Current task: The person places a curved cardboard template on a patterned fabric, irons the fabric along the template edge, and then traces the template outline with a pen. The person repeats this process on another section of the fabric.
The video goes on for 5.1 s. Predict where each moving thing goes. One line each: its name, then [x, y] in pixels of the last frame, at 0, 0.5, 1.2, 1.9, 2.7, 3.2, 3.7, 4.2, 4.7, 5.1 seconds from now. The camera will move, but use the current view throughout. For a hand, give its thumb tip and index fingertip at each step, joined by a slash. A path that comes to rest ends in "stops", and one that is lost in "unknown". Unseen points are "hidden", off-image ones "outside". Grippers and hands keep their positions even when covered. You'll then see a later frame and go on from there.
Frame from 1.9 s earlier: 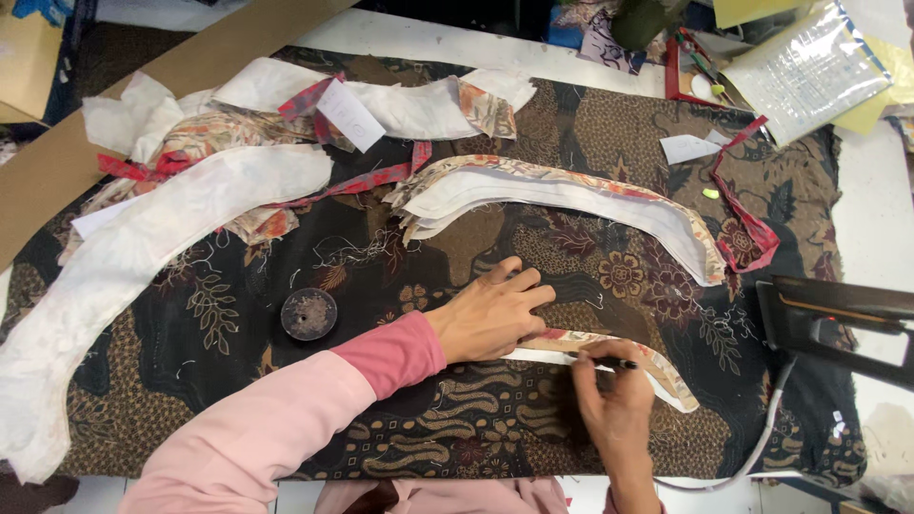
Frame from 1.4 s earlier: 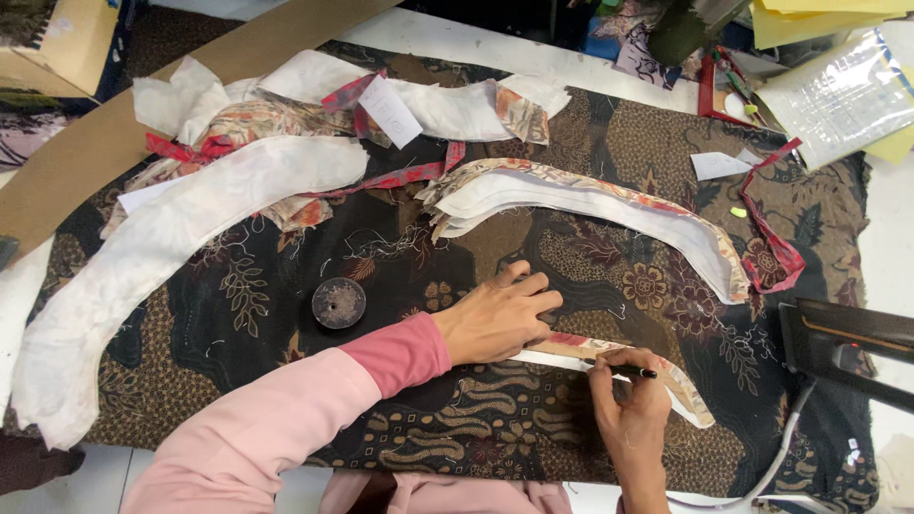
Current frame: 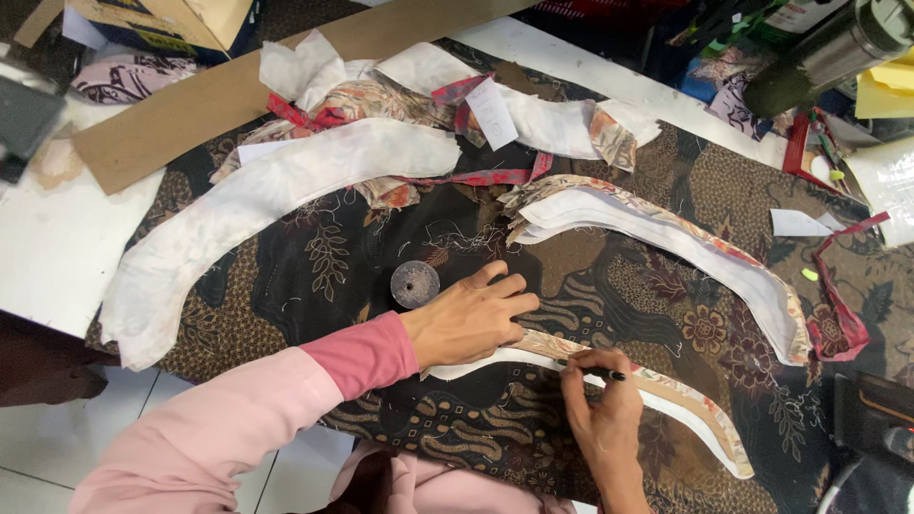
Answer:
dark green pencil: [596, 371] [566, 358] [527, 356] [502, 368] [490, 371] [486, 374] stops
curved white and floral fabric strip: [591, 377] [612, 383] [592, 374] [590, 376] [585, 374] [583, 374] [583, 372] [588, 370] stops
left hand: [500, 341]/[503, 343] [483, 340]/[490, 338] [472, 344]/[476, 339] [466, 345]/[471, 339] [460, 350]/[461, 345] [455, 349]/[447, 351] [445, 345]/[447, 353] [435, 346]/[455, 344] stops
right hand: [568, 363]/[581, 357] [540, 355]/[554, 349] [508, 355]/[518, 346] [481, 369]/[491, 359] [471, 373]/[479, 364] [467, 372]/[474, 364] [469, 373]/[476, 365] [468, 368]/[478, 364] stops

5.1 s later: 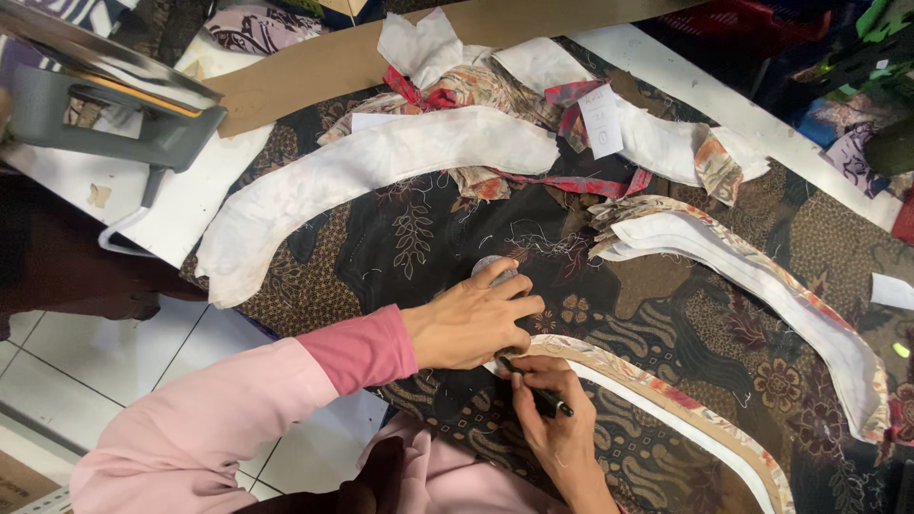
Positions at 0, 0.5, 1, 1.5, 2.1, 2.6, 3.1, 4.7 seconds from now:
dark green pencil: [540, 390] [541, 390] [545, 396] [543, 394] [569, 386] [585, 379] [869, 452] outside
curved cardboard template: [664, 401] [664, 399] [666, 404] [668, 404] [669, 404] [670, 407] [679, 395] outside
curved white and floral fabric strip: [657, 411] [657, 409] [660, 414] [661, 414] [663, 414] [666, 420] [671, 407] [572, 395]
left hand: [495, 349]/[516, 351] [492, 350]/[512, 350] [491, 352]/[509, 353] [501, 351]/[511, 352] [498, 349]/[502, 357] [496, 349]/[508, 353] [498, 358]/[506, 333] [426, 324]/[434, 304]
right hand: [519, 380]/[536, 379] [520, 380]/[536, 381] [524, 383]/[541, 384] [525, 385]/[541, 384] [546, 379]/[561, 379] [561, 369]/[579, 370] [819, 443]/[860, 455] outside

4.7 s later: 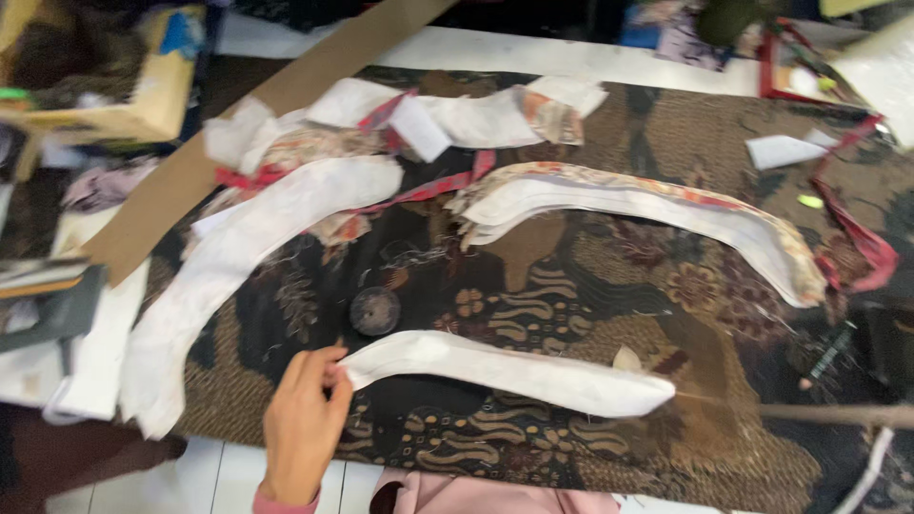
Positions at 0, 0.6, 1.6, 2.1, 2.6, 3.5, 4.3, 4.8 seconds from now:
curved cardboard template: [814, 413] outside [760, 309] stops
curved white and floral fabric strip: [507, 371] [481, 397] [520, 369] [561, 374] [545, 382] [674, 214] [651, 203] [653, 200]
left hand: [340, 375]/[340, 354] [345, 378]/[339, 366] [332, 386]/[329, 380] [410, 377]/[408, 358] [405, 396]/[403, 364] [522, 189]/[517, 172] [604, 270]/[616, 172] [340, 190]/[334, 145]
right hand: [895, 329]/[903, 329] outside [741, 398]/[736, 383] [731, 391]/[740, 373] [696, 409]/[705, 391] [850, 275]/[864, 273] [664, 265]/[707, 200] [696, 277]/[746, 212]

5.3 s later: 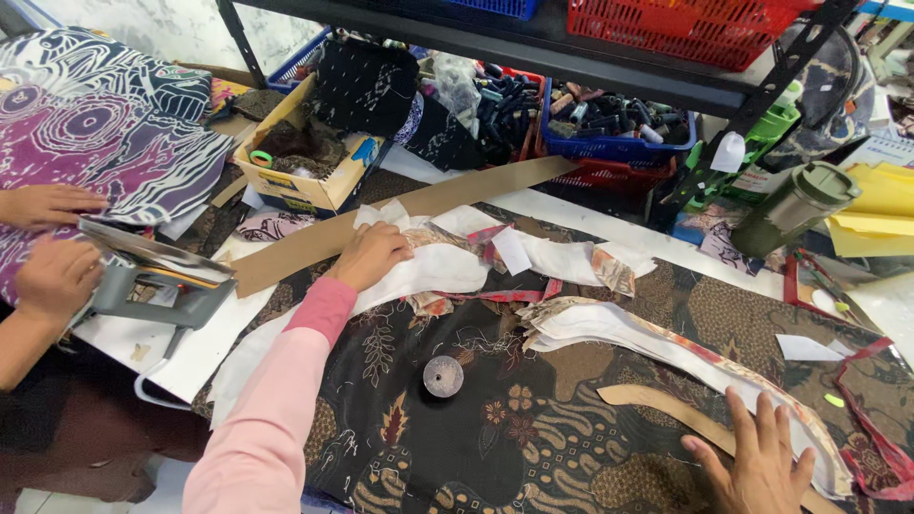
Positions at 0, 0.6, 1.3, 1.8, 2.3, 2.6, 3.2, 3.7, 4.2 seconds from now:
curved cardboard template: [714, 433] [714, 433] [714, 433] [768, 475] [750, 477] [737, 508] [641, 487] [645, 495] [657, 494]
curved white and floral fabric strip: [364, 290] [488, 384] [610, 497] [623, 511] stops
left hand: [409, 255]/[404, 252] [539, 384]/[538, 377] [519, 452]/[517, 437] [607, 428]/[610, 392] [621, 418]/[645, 364] [624, 448]/[671, 390] outside/[604, 457] outside/[594, 451] outside/[607, 464]
right hand: [688, 443]/[736, 394] [564, 439]/[606, 360] outside outside outside outside outside outside outside

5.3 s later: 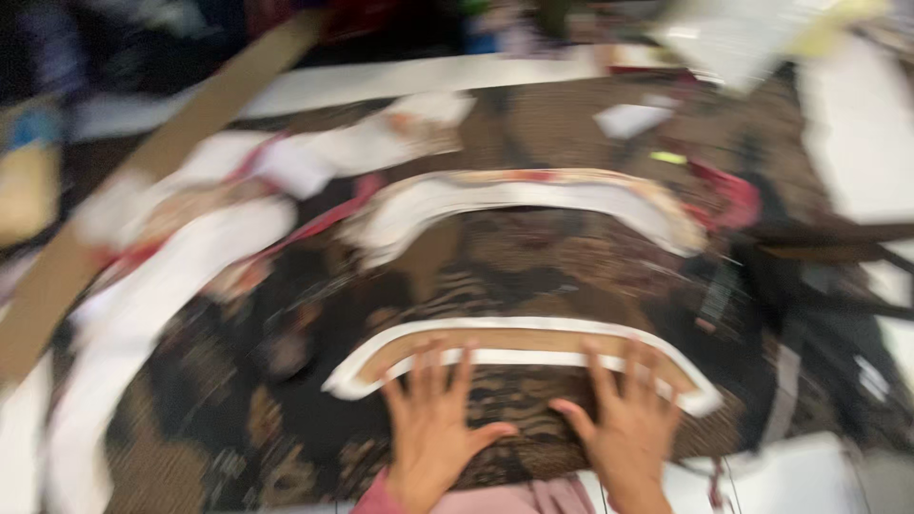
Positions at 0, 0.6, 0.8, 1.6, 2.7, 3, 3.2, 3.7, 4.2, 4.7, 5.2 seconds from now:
curved cardboard template: [526, 340] [501, 356] [503, 359] [519, 345] [532, 352] [528, 356] [531, 355] [520, 350] [508, 350] [513, 345] [526, 345]
curved white and floral fabric strip: [526, 357] [526, 357] [526, 357] [526, 357] [526, 357] [526, 357] [501, 371] [499, 335] [501, 337] [505, 333] [510, 332]
round metal weight: [286, 351] [286, 351] [286, 351] [280, 360] [410, 355] stops
grey clothes iron: [835, 271] [835, 271] [835, 271] [835, 271] [835, 271] [835, 271] [835, 271] [835, 271] [835, 271] [835, 271] [864, 331]
left hand: [515, 433]/[465, 346] [494, 445]/[447, 357] [496, 447]/[451, 357] [299, 376]/[247, 328] [561, 378]/[578, 353] [632, 365]/[635, 363] [662, 364]/[666, 363] [675, 366]/[689, 363] [690, 387]/[697, 380] [685, 384]/[687, 388] [681, 384]/[691, 388]

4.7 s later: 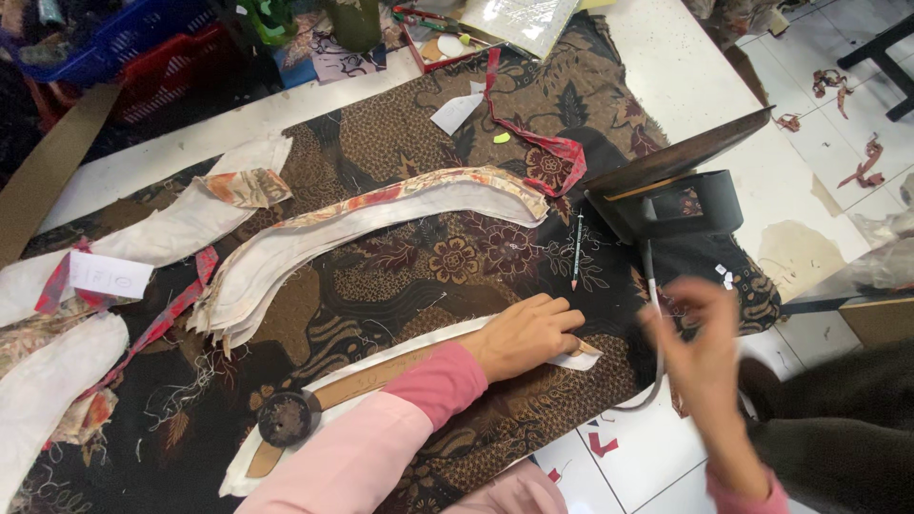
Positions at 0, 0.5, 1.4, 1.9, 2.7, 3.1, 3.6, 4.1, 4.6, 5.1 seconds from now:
curved cardboard template: [394, 368] [408, 363] [395, 370] [387, 369] [375, 376] [383, 370] [377, 372] [371, 370] [436, 345] [433, 346]
curved white and floral fabric strip: [400, 350] [405, 346] [404, 350] [398, 349] [393, 354] [397, 349] [396, 352] [391, 351] [450, 363] [449, 364]
grey clothes iron: [668, 188] [702, 244] [657, 360] [640, 343] [633, 337] [622, 324] [611, 319] [596, 313] [578, 313] [574, 310]
left hand: [563, 349]/[568, 350] [559, 350]/[571, 349] [533, 327]/[534, 323] [519, 324]/[523, 307] [513, 323]/[515, 319] [506, 325]/[511, 314] [488, 328]/[490, 322] [455, 336]/[461, 328] [432, 345]/[427, 326] [425, 344]/[429, 341]
right hand: [643, 311]/[673, 288] [700, 247]/[722, 241] [617, 364]/[646, 348] [606, 347]/[624, 322] [597, 343]/[618, 323] [586, 338]/[594, 304] [576, 331]/[588, 307] [557, 327]/[563, 296] [535, 330]/[547, 304] [533, 323]/[546, 298]

